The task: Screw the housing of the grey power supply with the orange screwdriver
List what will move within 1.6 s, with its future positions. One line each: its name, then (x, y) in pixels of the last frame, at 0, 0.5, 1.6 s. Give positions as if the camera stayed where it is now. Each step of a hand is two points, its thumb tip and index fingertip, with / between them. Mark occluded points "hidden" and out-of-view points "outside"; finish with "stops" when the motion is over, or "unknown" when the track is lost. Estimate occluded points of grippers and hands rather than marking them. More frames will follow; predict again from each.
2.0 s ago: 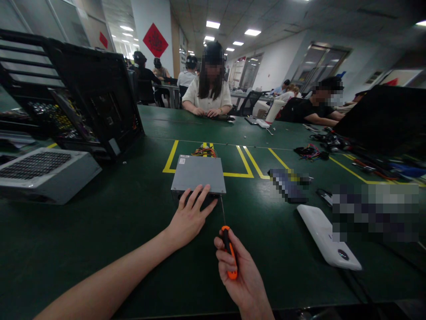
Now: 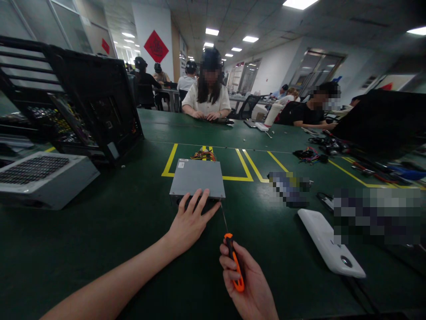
orange and black screwdriver: (232, 251) (219, 250) (219, 246)
left hand: (205, 218)/(220, 204) (203, 219)/(210, 209) (199, 215)/(206, 208)
right hand: (232, 243)/(228, 241) (219, 240)/(217, 240) (217, 240)/(218, 236)

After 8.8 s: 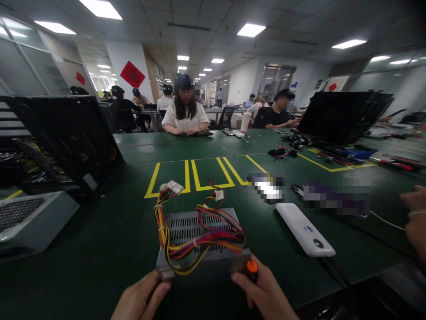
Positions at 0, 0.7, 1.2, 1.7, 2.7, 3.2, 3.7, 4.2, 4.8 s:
grey power supply with coloured cables: (203, 246) (195, 202) (188, 188) stops
orange and black screwdriver: (252, 268) (224, 200) (214, 186) (214, 194) (230, 196) (230, 187) (226, 185) (212, 213) (207, 217)
right hand: (232, 270)/(229, 247) (215, 196)/(217, 208) (205, 183)/(208, 193) (207, 184)/(209, 193) (224, 197)/(228, 190) (226, 189)/(233, 182) (228, 189)/(228, 183) (215, 208)/(216, 212) (210, 212)/(212, 216)

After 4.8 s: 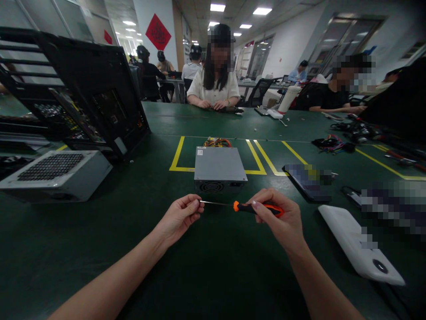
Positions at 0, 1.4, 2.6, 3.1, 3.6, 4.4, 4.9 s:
orange and black screwdriver: (248, 208) (239, 235) (237, 227) stops
left hand: (200, 202)/(200, 199) (210, 212)/(212, 204) (199, 204)/(201, 186) (198, 202)/(203, 181) (196, 202)/(201, 180) stops
right hand: (254, 203)/(254, 208) (229, 220)/(228, 226) (237, 213)/(229, 217) stops

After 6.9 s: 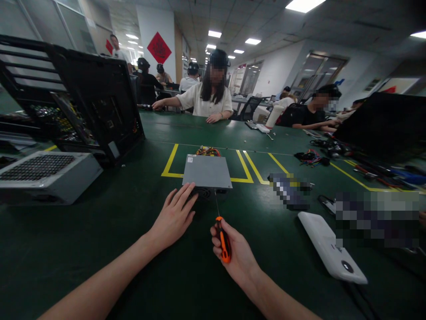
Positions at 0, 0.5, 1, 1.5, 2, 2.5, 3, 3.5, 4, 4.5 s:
left hand: (191, 211)/(199, 196) (190, 212)/(199, 199) (190, 212)/(198, 201) (190, 212)/(199, 203) (191, 212)/(199, 201) (206, 203)/(214, 186) stops

